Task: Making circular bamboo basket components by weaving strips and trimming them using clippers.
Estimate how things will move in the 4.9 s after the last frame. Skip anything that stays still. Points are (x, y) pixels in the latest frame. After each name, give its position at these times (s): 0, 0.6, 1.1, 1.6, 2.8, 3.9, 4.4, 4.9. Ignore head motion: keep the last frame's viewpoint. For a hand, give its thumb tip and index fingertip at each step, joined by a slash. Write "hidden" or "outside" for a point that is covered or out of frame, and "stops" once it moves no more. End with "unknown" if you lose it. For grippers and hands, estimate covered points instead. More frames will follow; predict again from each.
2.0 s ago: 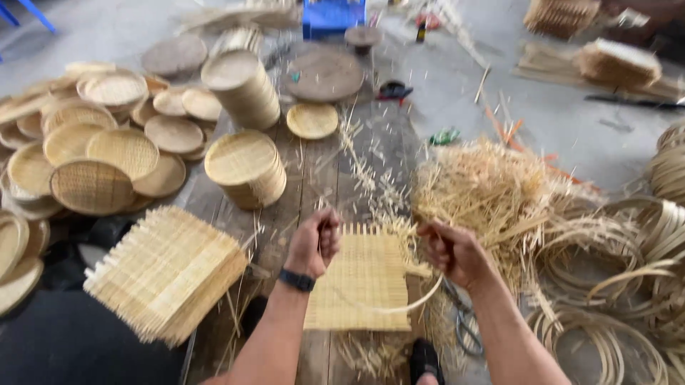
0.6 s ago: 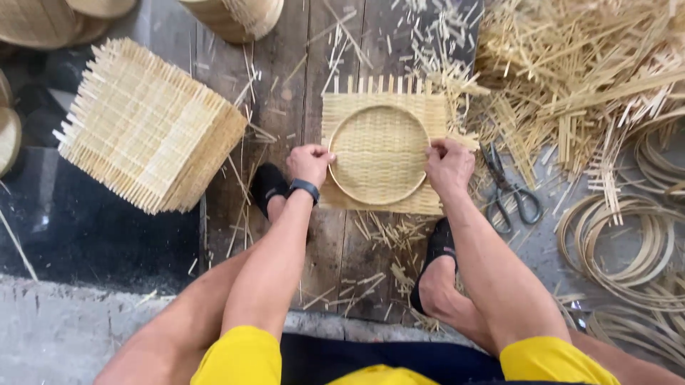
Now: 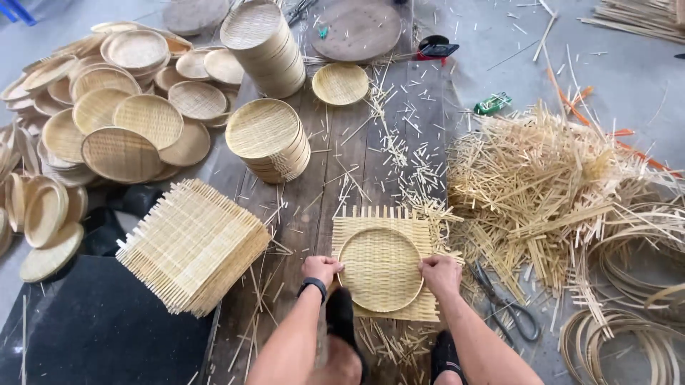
bamboo hoop: (380, 269) (380, 275) (389, 267) (392, 280) (375, 298) (368, 301) (389, 256) (374, 296)
woven bamboo mat: (382, 266) (382, 266) (392, 259) (397, 272) (375, 294) (369, 298) (393, 259) (378, 294)
metal scissors: (501, 305) (501, 305) (501, 305) (501, 305) (501, 305) (501, 305) (501, 305) (480, 341)
left hand: (340, 267)/(334, 264) (341, 267)/(336, 264) (372, 239)/(369, 235) (379, 246)/(377, 246) (369, 256)/(361, 264) (362, 262)/(351, 269) (388, 257)/(381, 233) (376, 314)/(360, 293)
right hand: (420, 264)/(424, 262) (422, 267)/(427, 264) (374, 302)/(376, 266) (365, 293)/(367, 288) (387, 258)/(385, 259) (387, 257)/(392, 276) (596, 270)/(610, 279) (483, 376)/(501, 351)

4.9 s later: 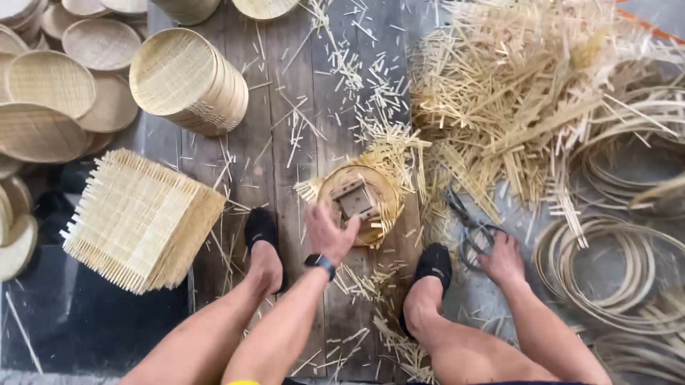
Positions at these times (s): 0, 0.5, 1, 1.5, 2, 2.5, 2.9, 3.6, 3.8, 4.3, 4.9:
bamboo hoop: (359, 201) (380, 204) (387, 201) (388, 201) (390, 205) (385, 208) (390, 212) (389, 215) stops
woven bamboo mat: (359, 201) (380, 204) (387, 201) (388, 201) (390, 205) (385, 208) (390, 212) (389, 215) stops
round wooden mold: (356, 200) (379, 206) (388, 204) (387, 205) (387, 210) (382, 213) (389, 215) (387, 221) stops
metal scissors: (471, 227) (481, 231) (473, 244) (442, 201) (445, 200) (448, 200) (446, 201) (450, 203) stops
left hand: (362, 218)/(344, 201) (383, 221)/(396, 199) (412, 216)/(404, 185) (413, 222)/(409, 191) (410, 230)/(412, 199) (400, 238)/(413, 206) (396, 233)/(382, 181) (379, 239)/(406, 194) (378, 241)/(410, 199) (381, 235)/(378, 189) (375, 234)/(394, 196)
right hand: (479, 252)/(498, 229) (469, 251)/(483, 253) (461, 244)/(482, 248) (443, 223)/(466, 210) (450, 212)/(468, 202) (457, 207)/(471, 201) (452, 211)/(474, 204) (458, 214)/(474, 201) (459, 213)/(472, 204) (472, 213)/(476, 208) (461, 217)/(472, 208)

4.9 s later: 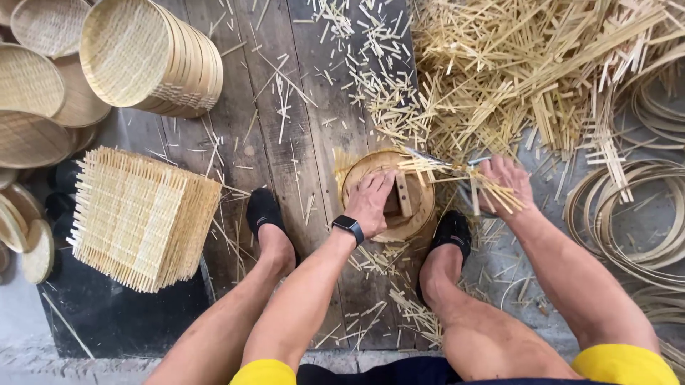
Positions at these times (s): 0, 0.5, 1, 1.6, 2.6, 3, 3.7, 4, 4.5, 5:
round wooden mold: (393, 196) (387, 194) (391, 198) (388, 198) (388, 197) (387, 199) (388, 210) (388, 210) (389, 209) (388, 192)
metal scissors: (458, 173) (449, 178) (445, 173) (447, 174) (462, 165) (462, 166) (488, 168) stops
left hand: (377, 212)/(393, 168) (411, 215)/(355, 167) (404, 219)/(363, 166) (398, 228)/(384, 164) (388, 227)/(411, 183) (381, 229)/(409, 190) (401, 165)/(394, 163) (397, 161)/(391, 159) (355, 188)/(348, 185) (360, 211)/(366, 209)
right hand: (474, 180)/(486, 168) (464, 195)/(481, 171) (459, 186)/(476, 164) (466, 180)/(480, 169) (470, 178)/(489, 171) (477, 178)/(489, 176) (427, 190)/(433, 189) (427, 190)/(435, 187) (427, 208)/(445, 201) (419, 221)/(418, 220)

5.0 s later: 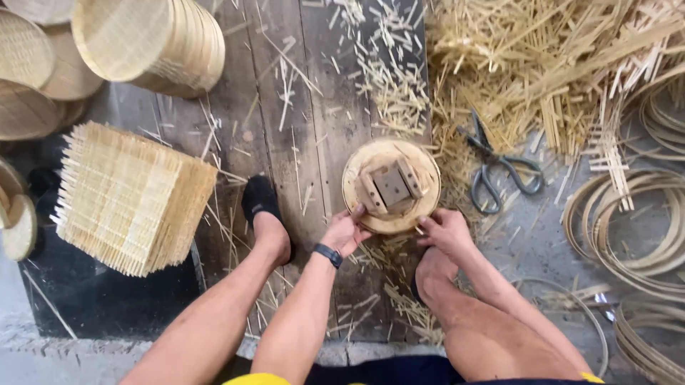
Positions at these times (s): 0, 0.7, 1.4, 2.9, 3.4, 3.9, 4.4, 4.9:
bamboo hoop: (391, 186) (389, 176) (376, 170) (84, 21) (80, 17) (83, 4) stops
woven bamboo mat: (391, 186) (389, 176) (376, 170) (84, 22) (80, 17) (83, 5) stops
round wooden mold: (391, 186) (402, 186) (408, 179) (488, 207) (480, 213) (426, 194) (436, 160) (394, 147)
woven bamboo mat: (120, 197) (120, 197) (120, 197) (120, 197) (120, 197) (120, 197) (120, 197) (134, 185)
left hand: (361, 204)/(367, 203) (365, 200)/(357, 198) (346, 154)/(354, 158) (145, 87)/(149, 75) (145, 85)/(148, 68) (217, 102)/(217, 81) (161, 153)/(125, 132) (125, 70)/(114, 83)
right hand: (420, 217)/(419, 216) (413, 206)/(435, 178) (412, 200)/(430, 178) (512, 226)/(505, 202) (508, 233)/(503, 205) (454, 205)/(447, 186) (480, 168)/(467, 152) (447, 143)/(449, 127)

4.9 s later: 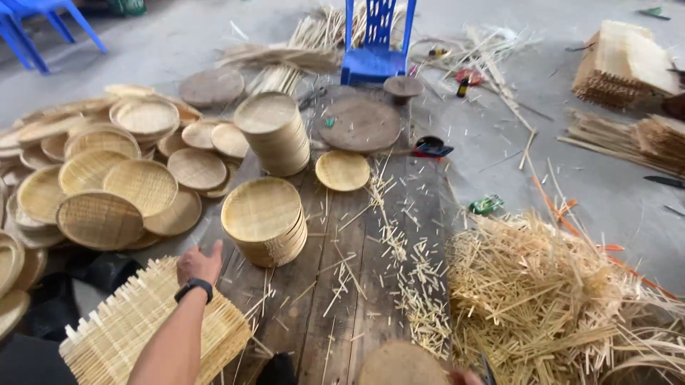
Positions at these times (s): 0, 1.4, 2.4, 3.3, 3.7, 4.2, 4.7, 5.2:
woven bamboo mat: (144, 332) (161, 324) (399, 372) (431, 365) stops
bamboo hoop: hidden hidden hidden outside outside (551, 383) outside outside
left hand: (221, 242)/(200, 245) (210, 371)/(182, 311) outside (332, 347)/(304, 331) (345, 340)/(320, 322) outside (500, 362)/outside (464, 297)/(478, 358)
right hand: (449, 381)/(449, 367) (468, 378)/(469, 358) outside/(433, 381) outside outside outside outside (489, 366)/(492, 364)

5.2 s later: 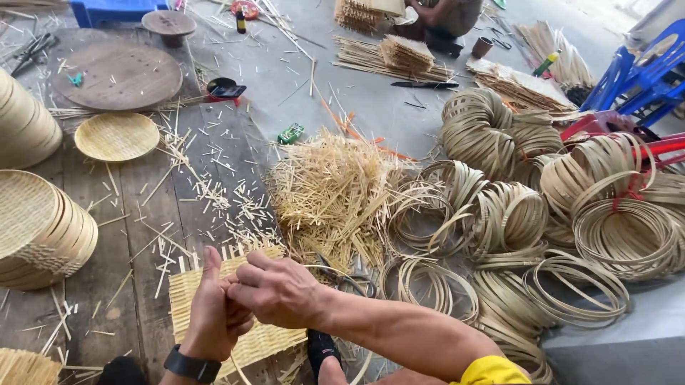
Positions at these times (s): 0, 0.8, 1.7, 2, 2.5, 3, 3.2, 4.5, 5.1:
woven bamboo mat: (233, 312) (233, 312) (233, 312) (233, 312) (233, 312) (233, 312) (233, 312) (219, 312) (244, 302)
bamboo hoop: (294, 326) (250, 298) (229, 329) (228, 327) (231, 329) (235, 330) (233, 336) (233, 331) (241, 315)
left hand: (207, 250)/(231, 295) (168, 272)/(188, 282) (175, 349)/(169, 347) (175, 348)/(168, 348) (180, 354)/(175, 353) (183, 354)/(179, 355) (183, 357)/(175, 357) (212, 286)/(208, 300) (242, 351)/(254, 329)
right hand: (238, 296)/(240, 293) (292, 236)/(302, 258) (269, 307)/(271, 297) (267, 304)/(270, 296) (268, 305)/(273, 299) (271, 308)/(274, 303) (270, 309)/(272, 304) (233, 279)/(233, 289) (349, 303)/(351, 303)

